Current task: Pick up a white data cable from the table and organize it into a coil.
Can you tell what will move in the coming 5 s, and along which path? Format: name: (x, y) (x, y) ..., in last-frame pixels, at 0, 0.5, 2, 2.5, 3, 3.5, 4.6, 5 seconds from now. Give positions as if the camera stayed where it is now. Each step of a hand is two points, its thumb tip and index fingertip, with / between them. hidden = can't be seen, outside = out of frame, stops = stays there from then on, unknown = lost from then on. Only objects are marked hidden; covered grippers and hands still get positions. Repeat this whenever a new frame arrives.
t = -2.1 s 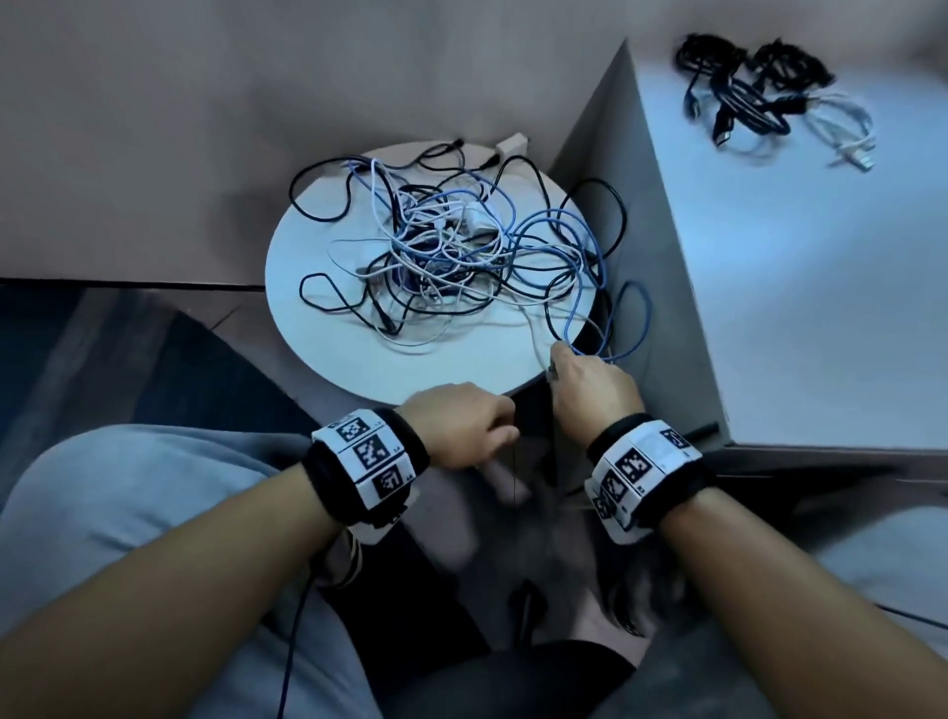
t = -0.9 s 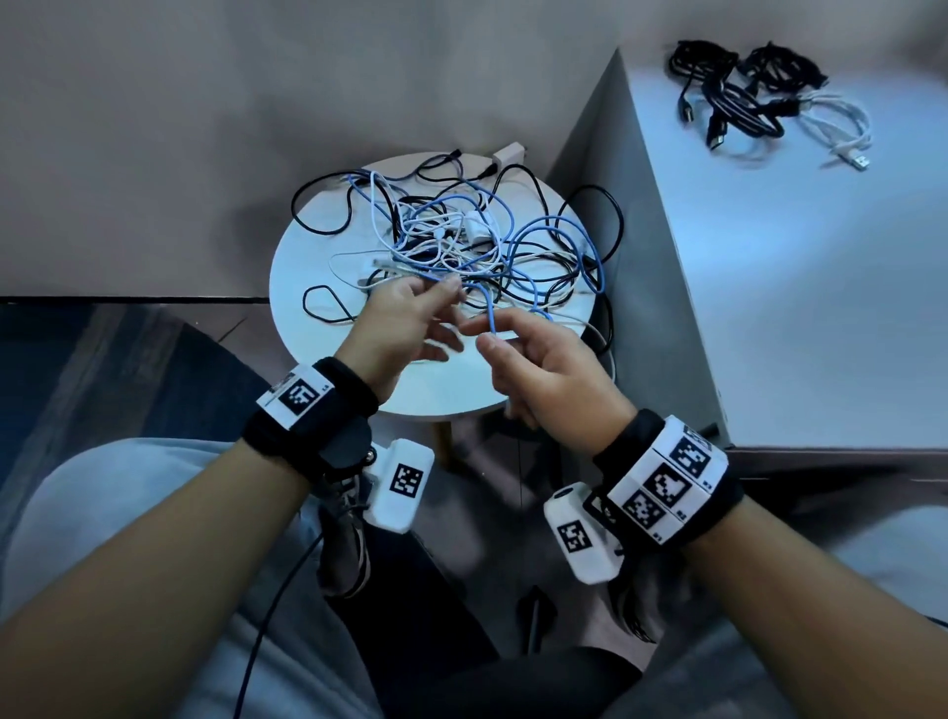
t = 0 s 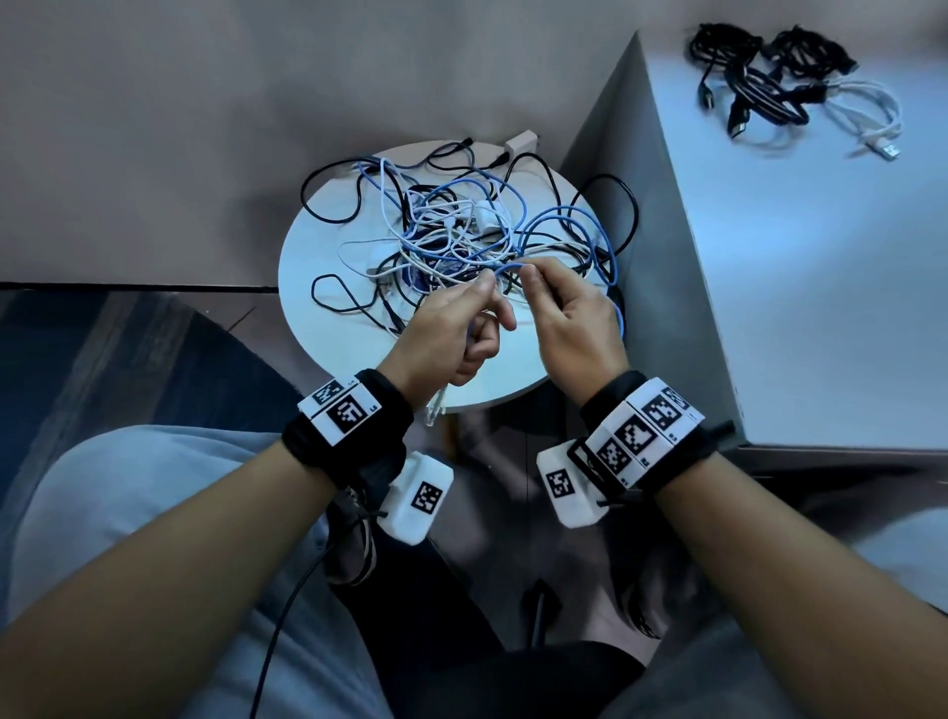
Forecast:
blue ethernet cable: (515, 267) (425, 267) (471, 251) (475, 237) (519, 263) (471, 189) (550, 249) (498, 284)
left hand: (491, 271)/(507, 323) (335, 185)/(380, 167) (406, 205)/(426, 226) (439, 260)/(475, 254) (496, 289)/(508, 305) (457, 222)/(500, 222) (465, 224)/(492, 254) (389, 176)/(422, 229)
right hand: (527, 267)/(511, 276) (448, 329)/(433, 326) (503, 256)/(511, 308) (506, 261)/(489, 278) (582, 274)/(522, 240) (497, 305)/(482, 293) (523, 273)/(519, 276) (485, 379)/(488, 401)

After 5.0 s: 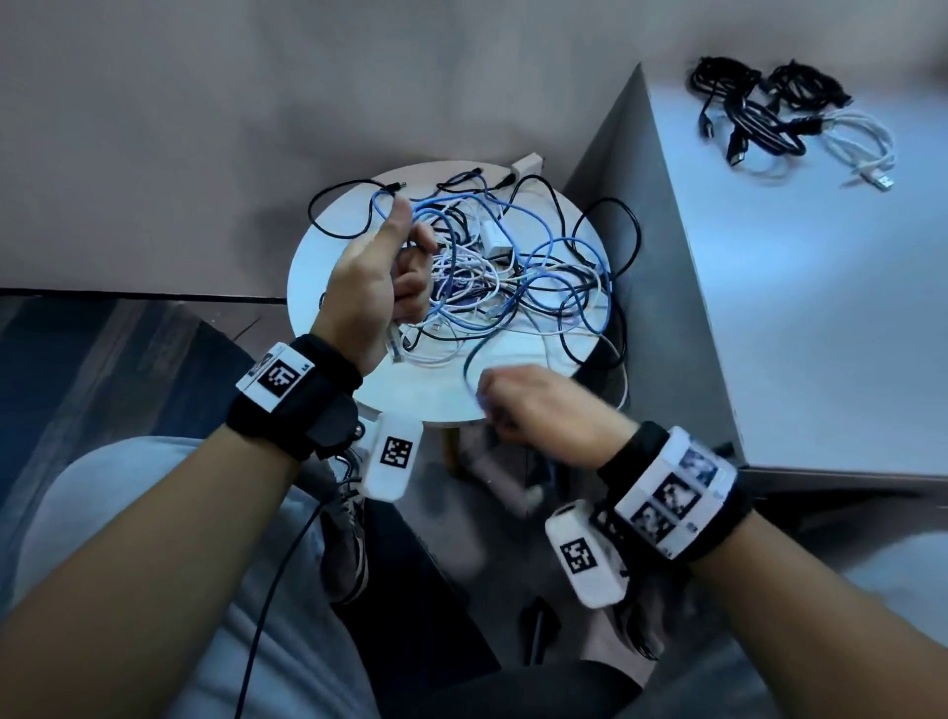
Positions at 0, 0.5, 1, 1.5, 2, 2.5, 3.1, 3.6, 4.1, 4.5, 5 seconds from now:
blue ethernet cable: (504, 304) (537, 292) (515, 289) (508, 322) (520, 336) (508, 330) (518, 330) (450, 287) (488, 328) (497, 348) (493, 346)
left hand: (401, 199)/(431, 250) (438, 244)/(450, 277) (410, 243)/(432, 268) (487, 273)/(505, 322) (495, 278)/(514, 315) (493, 272)/(522, 317) (504, 293)/(543, 329) (418, 222)/(479, 223) (506, 300)/(518, 354) (501, 293)/(521, 320) (495, 287)/(528, 306)
right hand: (490, 396)/(491, 418) (462, 433)/(458, 417) (479, 371)/(504, 467) (521, 310)/(498, 276) (556, 282)/(527, 300) (566, 283)/(541, 322) (575, 281)/(537, 308) (467, 377)/(460, 367) (527, 295)/(530, 300) (528, 298)/(509, 307) (533, 290)/(501, 311)

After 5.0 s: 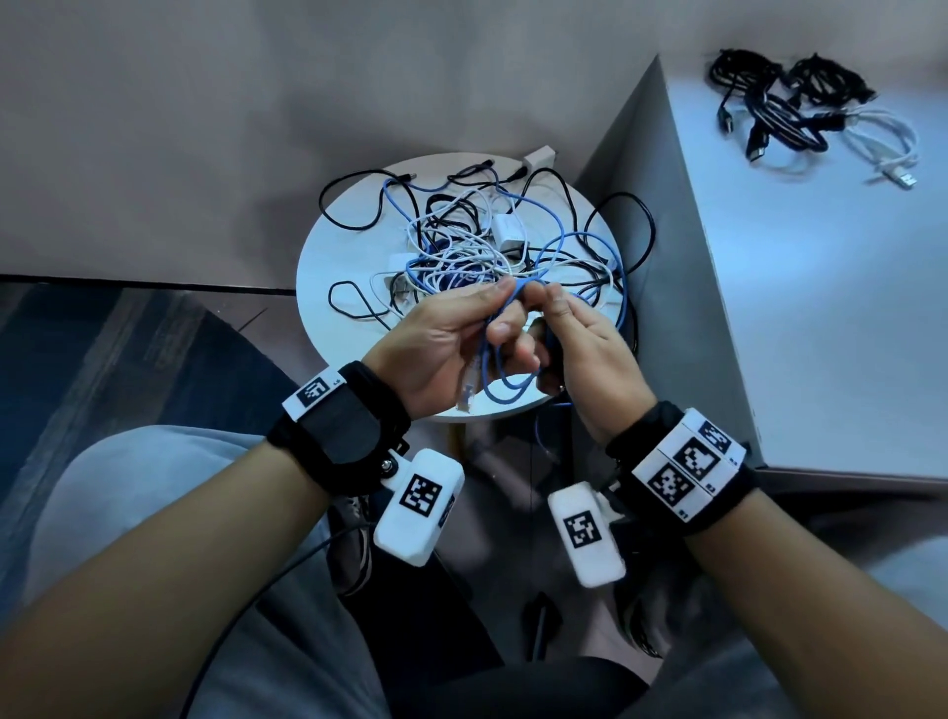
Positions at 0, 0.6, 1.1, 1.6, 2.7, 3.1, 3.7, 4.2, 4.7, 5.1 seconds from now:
blue ethernet cable: (508, 341) (461, 304) (501, 316) (512, 314) (480, 289) (482, 343) (488, 379) (500, 369) (493, 351) (493, 348)
left hand: (512, 281)/(546, 301) (462, 238)/(496, 245) (515, 285)/(510, 324) (492, 257)/(499, 282) (509, 295)/(493, 331) (521, 291)/(470, 370) (540, 326)/(521, 365) (526, 308)/(518, 316) (492, 288)/(495, 287) (489, 290)/(498, 291)
right hand: (550, 285)/(517, 306) (464, 393)/(443, 373) (528, 302)/(536, 273) (563, 277)/(528, 316) (480, 382)/(478, 384) (468, 357)/(505, 347) (493, 345)/(494, 307) (519, 326)/(509, 341) (521, 315)/(493, 307) (520, 319)/(503, 321)

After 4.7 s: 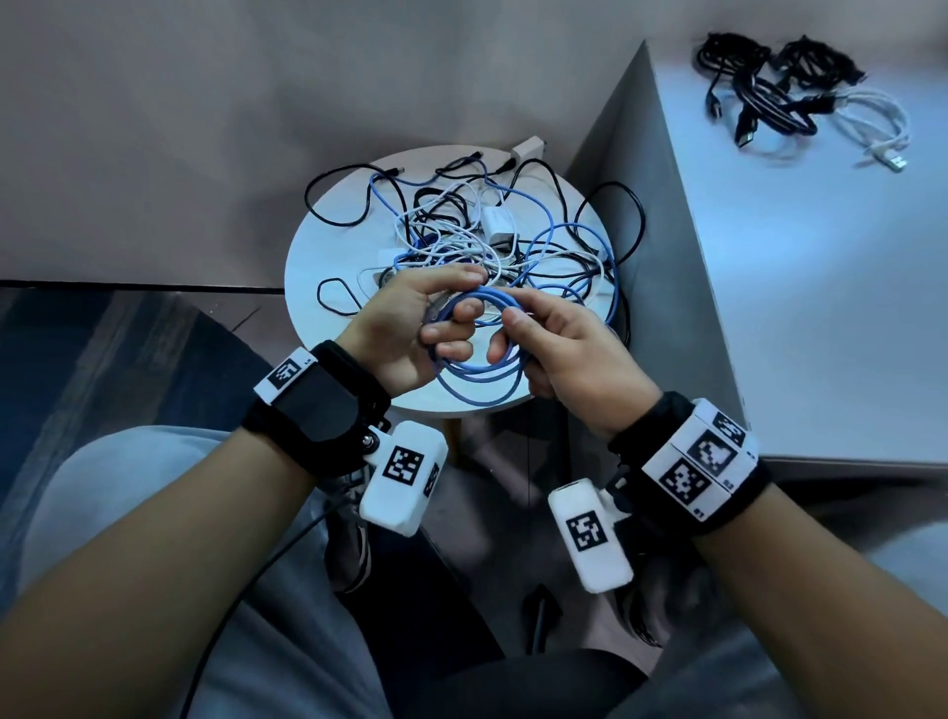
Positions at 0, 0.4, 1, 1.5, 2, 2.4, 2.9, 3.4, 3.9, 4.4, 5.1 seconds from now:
blue ethernet cable: (480, 345) (480, 342) (486, 342) (492, 344) (491, 331) (519, 319) (514, 313) (493, 341) (495, 332) (500, 323) (510, 319)
left hand: (478, 281)/(481, 280) (475, 283)/(483, 284) (485, 279)/(494, 277) (472, 267)/(490, 279) (426, 224)/(446, 235) (465, 291)/(470, 297) (502, 310)/(504, 302) (457, 318)/(469, 301) (502, 267)/(510, 276) (488, 252)/(478, 289) (493, 253)/(498, 286)
right hand: (507, 308)/(480, 300) (507, 312)/(490, 314) (516, 298)/(506, 313) (520, 296)/(502, 316) (519, 295)/(484, 313) (556, 282)/(527, 302) (553, 282)/(517, 295) (523, 305)/(489, 320) (531, 295)/(496, 308) (552, 312)/(495, 298) (529, 313)/(519, 294)

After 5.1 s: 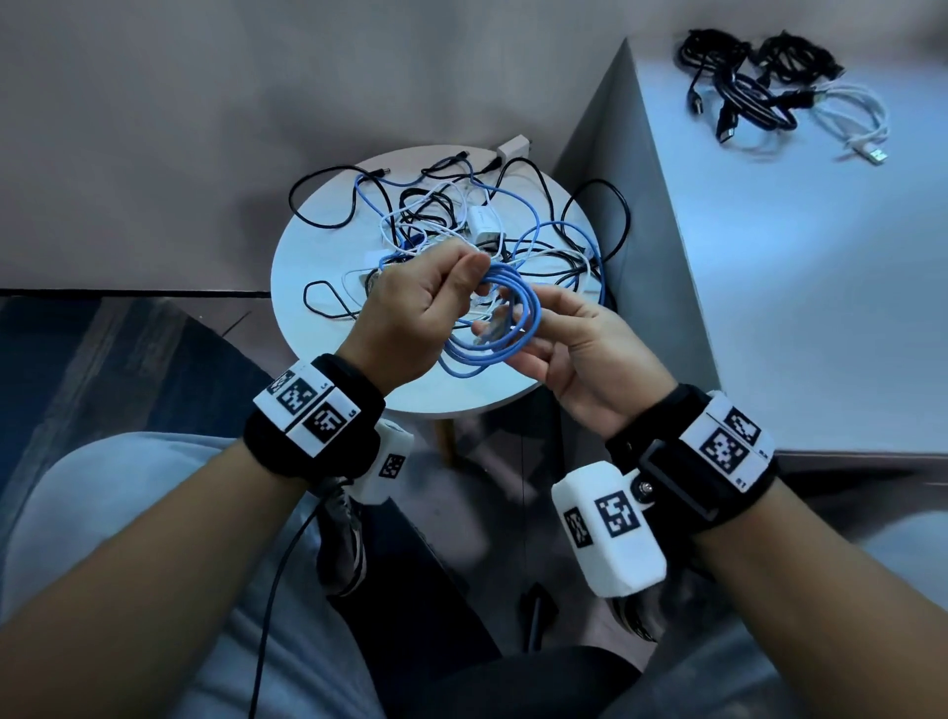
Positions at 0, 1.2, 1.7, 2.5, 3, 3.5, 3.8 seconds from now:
blue ethernet cable: (493, 319) (499, 313) (492, 309) (466, 321) (473, 317) (490, 316) (495, 317)
left hand: (475, 253)/(481, 286) (480, 255)/(464, 286) (471, 261)/(448, 287) (471, 266)/(455, 284) (465, 276)/(498, 269) (479, 276)/(495, 265) (487, 286)/(490, 276)
right hand: (512, 312)/(502, 293) (525, 304)/(505, 298) (507, 318)/(488, 279) (527, 316)/(491, 291) (536, 305)/(522, 295) (537, 283)/(519, 295) (549, 268)/(506, 285)

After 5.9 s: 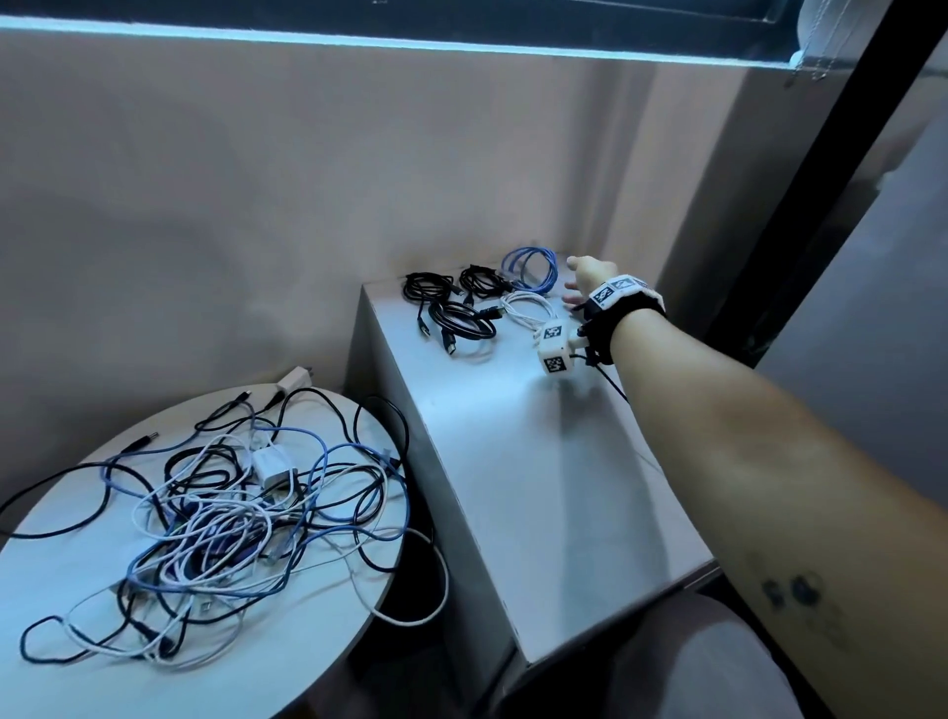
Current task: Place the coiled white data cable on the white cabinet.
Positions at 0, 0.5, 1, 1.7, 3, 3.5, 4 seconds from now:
blue ethernet cable: (530, 270) (524, 276) (517, 284) stops
white data cable: (378, 571) (378, 571) (378, 571) (378, 571) (321, 585) (327, 596) (335, 679)
blue cable: (326, 474) (326, 474) (326, 474) (326, 474) (326, 474) (318, 497) (325, 560)

